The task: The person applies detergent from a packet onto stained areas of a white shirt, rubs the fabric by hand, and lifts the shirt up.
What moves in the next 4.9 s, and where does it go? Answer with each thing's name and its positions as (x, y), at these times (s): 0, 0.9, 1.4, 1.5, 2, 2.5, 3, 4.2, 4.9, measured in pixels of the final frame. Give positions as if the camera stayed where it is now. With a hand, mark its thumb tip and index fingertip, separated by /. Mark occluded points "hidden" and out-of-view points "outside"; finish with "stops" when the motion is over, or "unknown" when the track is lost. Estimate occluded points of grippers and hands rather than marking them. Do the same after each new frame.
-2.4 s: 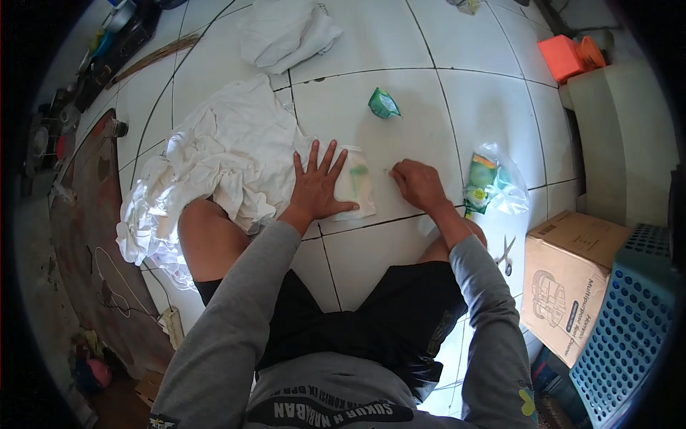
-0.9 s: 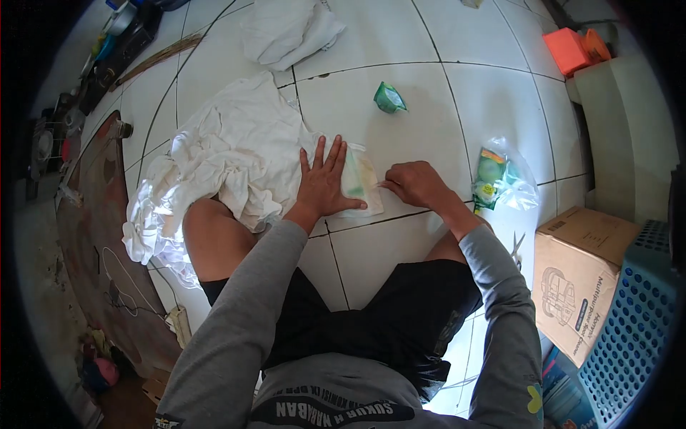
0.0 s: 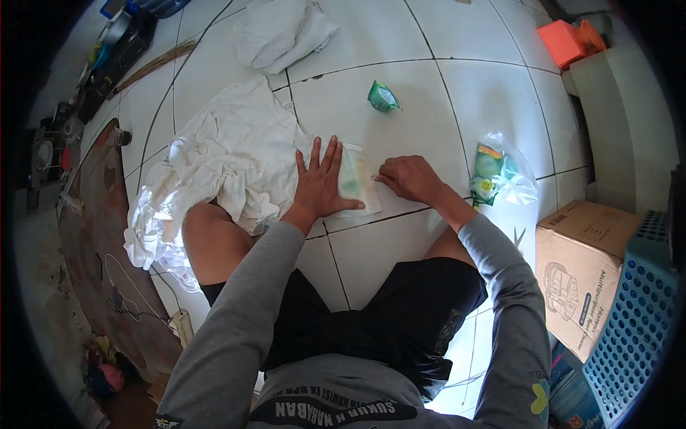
green toothbrush: (373, 178) (383, 148) (372, 186) (381, 171) (433, 154) (431, 140) stops
small green detergent packet: (383, 98) (383, 98) (383, 98) (383, 98) (383, 98) (384, 107) (384, 195) (389, 201) (384, 181)
left hand: (361, 207)/(337, 143) (360, 207)/(332, 143) (338, 220)/(305, 173) (335, 215)/(304, 172) (332, 215)/(305, 171) (333, 216)/(306, 172) (384, 217)/(382, 207) (383, 222)/(379, 224) (348, 206)/(341, 201)
right hand: (379, 178)/(389, 177) (388, 150)/(397, 154) (375, 188)/(385, 188) (385, 174)/(394, 176) (438, 160)/(444, 157) (386, 111)/(390, 110) (381, 199)/(387, 196) (383, 200)/(390, 199) (378, 175)/(385, 174)

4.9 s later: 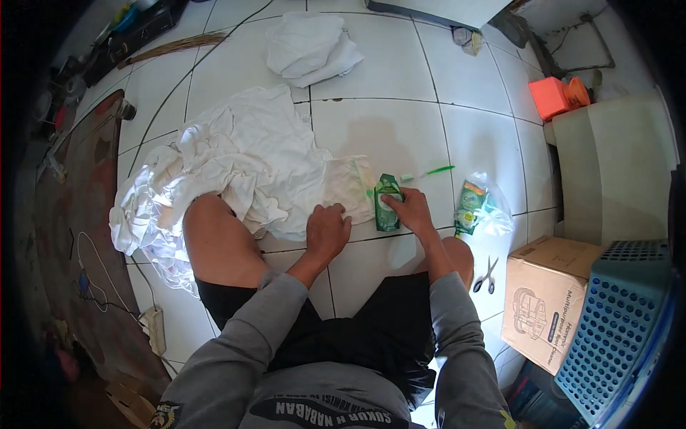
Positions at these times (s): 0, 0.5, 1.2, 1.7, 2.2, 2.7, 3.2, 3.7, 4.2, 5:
green toothbrush: (427, 174) (427, 174) (427, 174) (427, 174) (427, 174) (427, 174) (427, 174) (391, 192) (389, 190) (392, 179)
small green detergent packet: (387, 203) (387, 204) (385, 199) (385, 190) (390, 190) (403, 137) stops
right hand: (383, 196)/(388, 196) (382, 199)/(387, 197) (380, 193)/(385, 191) (380, 185)/(387, 186) (385, 185)/(395, 188) (407, 138)/(408, 141) (429, 168)/(428, 153) (397, 194)/(397, 193) (394, 187)/(399, 187) (396, 181)/(404, 182)

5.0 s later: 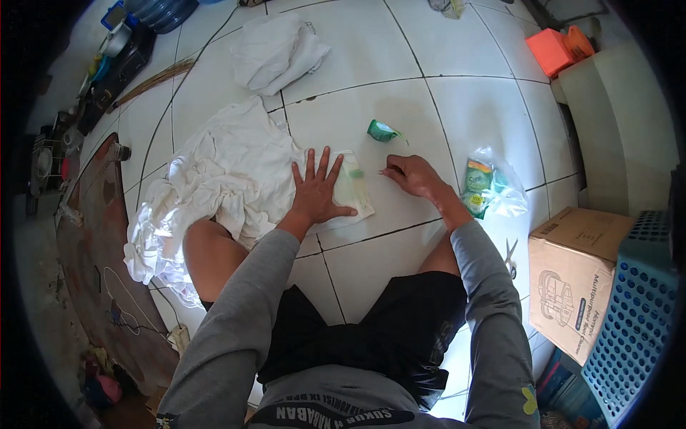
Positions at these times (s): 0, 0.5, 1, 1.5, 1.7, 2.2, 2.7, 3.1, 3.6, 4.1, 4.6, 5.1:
green toothbrush: (381, 173) (374, 170) (380, 192) (389, 203) (386, 207) (385, 200) (384, 195) (379, 190) (379, 175) (372, 177) (380, 182) (376, 188)
right hand: (384, 174)/(394, 173) (379, 172)/(389, 171) (382, 187)/(394, 183) (394, 205)/(404, 202) (389, 202)/(399, 200) (390, 194)/(400, 193) (390, 202)/(403, 199) (383, 186)/(394, 185) (382, 179)/(393, 178) (376, 176)/(386, 175) (384, 183)/(396, 182) (380, 181)/(389, 180)

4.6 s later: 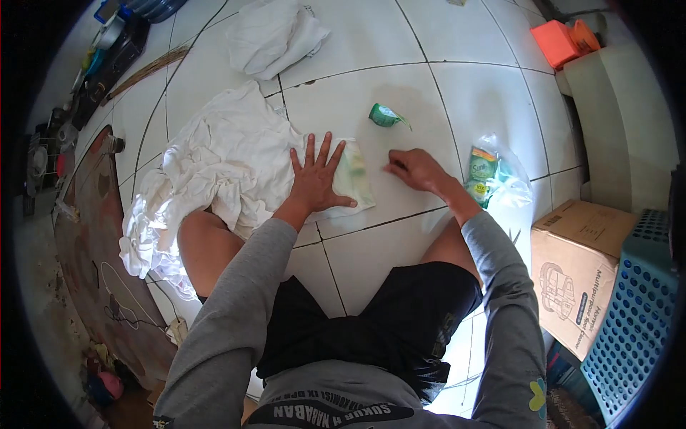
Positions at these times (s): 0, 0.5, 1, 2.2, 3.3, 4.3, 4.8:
green toothbrush: (383, 168) (378, 175) (371, 174) (360, 171) (371, 161) (361, 144) (377, 191)
right hand: (386, 170)/(398, 168) (382, 168)/(392, 166) (374, 168)/(385, 165) (363, 167)/(375, 165) (374, 164)/(387, 164) (361, 146)/(374, 146) (378, 190)/(391, 187)

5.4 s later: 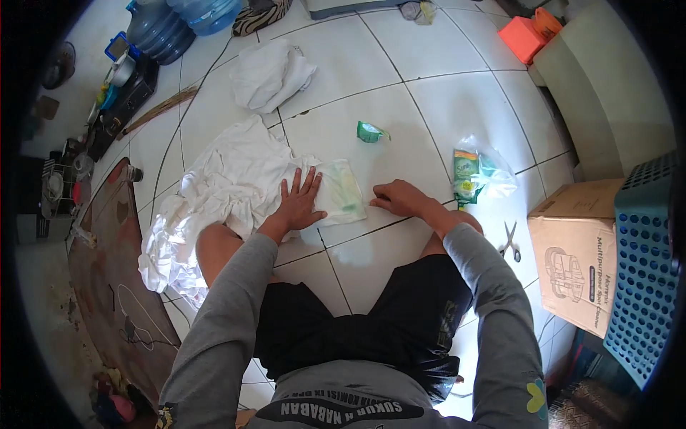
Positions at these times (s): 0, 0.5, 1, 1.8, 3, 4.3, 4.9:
green toothbrush: (371, 204) (360, 208) (355, 210) (358, 214) (361, 217) (362, 182) (377, 208)
left hand: (324, 217)/(317, 175) (344, 216)/(340, 163) (343, 218)/(335, 159) stops
right hand: (371, 203)/(384, 201) (362, 206)/(369, 211) (355, 209)/(361, 216) (357, 214)/(362, 222) (359, 214)/(366, 221) (367, 179)/(374, 184) (379, 205)/(390, 204)

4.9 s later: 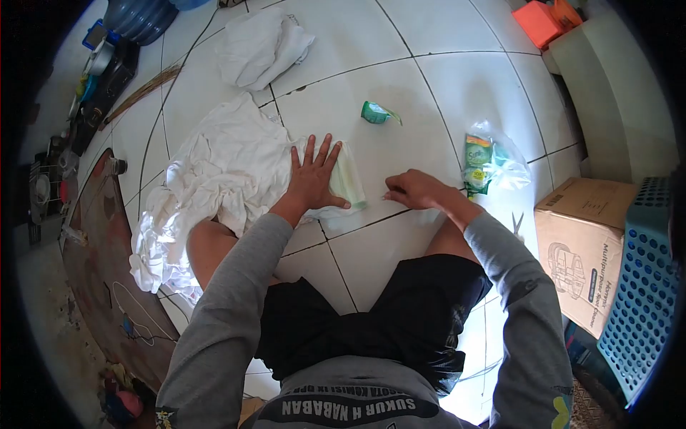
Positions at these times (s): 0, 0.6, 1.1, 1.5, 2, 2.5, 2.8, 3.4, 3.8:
green toothbrush: (384, 198) (376, 170) (374, 170) (370, 151) (374, 170) (373, 174) (372, 170) (377, 151) (366, 178)
right hand: (387, 196)/(398, 194) (379, 170)/(392, 169) (377, 175)/(390, 171) (374, 151)/(386, 151) (377, 172)/(388, 167) (373, 165)/(384, 162) (373, 159)/(386, 158) (380, 152)/(393, 155) (368, 177)/(380, 175)

